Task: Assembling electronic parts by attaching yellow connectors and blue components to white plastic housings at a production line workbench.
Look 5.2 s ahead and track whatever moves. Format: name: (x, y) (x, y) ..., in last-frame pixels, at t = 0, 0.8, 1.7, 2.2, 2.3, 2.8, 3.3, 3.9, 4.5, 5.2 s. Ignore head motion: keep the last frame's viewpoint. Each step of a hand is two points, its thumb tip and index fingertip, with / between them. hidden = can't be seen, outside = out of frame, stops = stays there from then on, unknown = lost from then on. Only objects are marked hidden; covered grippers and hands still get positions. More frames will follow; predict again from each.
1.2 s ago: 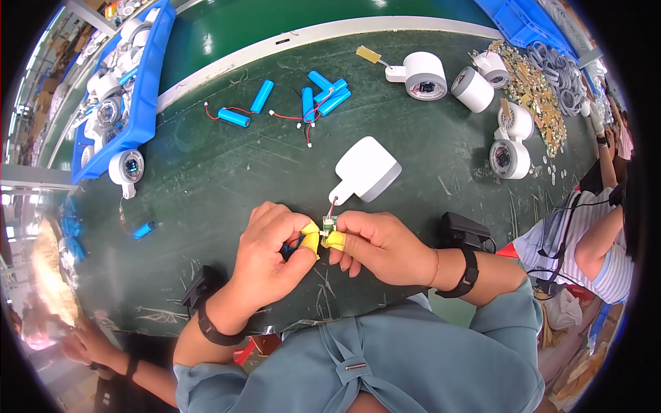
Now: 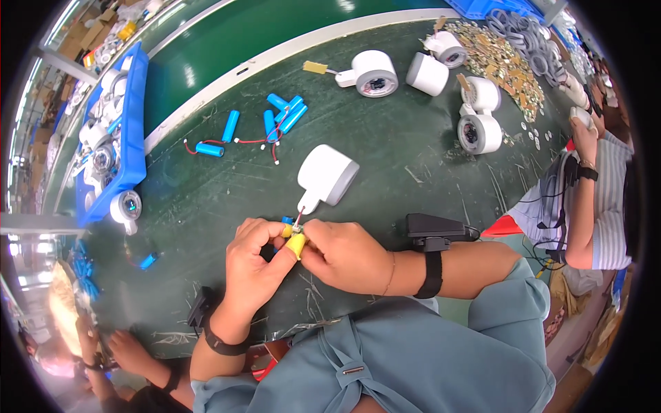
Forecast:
white plastic housing with grey rim: (327, 176) (323, 176) (319, 187) (313, 205) (310, 219) (323, 195) (354, 247) (343, 236) (363, 210) (342, 216)
blue battery with wire lead: (287, 222) (282, 222) (291, 242) (279, 256) (285, 270) (296, 232) (296, 232) hidden hidden hidden
small green circuit board: (297, 230) (292, 234) (320, 253) (322, 269) (325, 280) (344, 262) (374, 295) hidden hidden hidden
left hand: (289, 245)/(286, 234) (279, 249)/(282, 231) (305, 268)/(308, 253) (305, 292)/(317, 276) (303, 296)/(314, 280) (312, 273)/(328, 253) (345, 296)/(350, 287) (345, 287)/(355, 277) (349, 248)/(357, 236) (330, 257)/(338, 243)
right hand: (303, 250)/(314, 242) (296, 251)/(311, 243) (327, 268)/(336, 273) (334, 285)/(339, 289) (335, 289)/(338, 293) (350, 280)/(360, 283) (382, 305)/(386, 316) (427, 251)/(407, 258) unknown

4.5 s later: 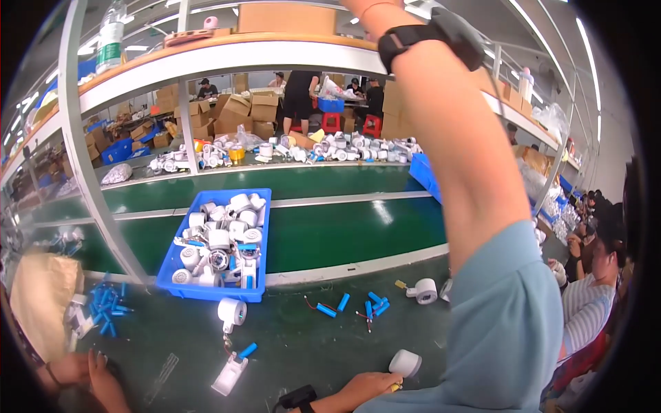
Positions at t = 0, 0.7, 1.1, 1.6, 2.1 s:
white plastic housing with grey rim: (405, 363) (403, 360) (408, 365) (512, 302) (514, 292)
left hand: (389, 388)/(394, 382) (387, 385)/(393, 378) (367, 382)/(370, 364) (350, 370)/(359, 356) (357, 373)/(362, 367)
right hand: outside (426, 341)/(406, 329) (400, 378)/(394, 355) (519, 292)/(513, 299) (436, 284)/(433, 269)

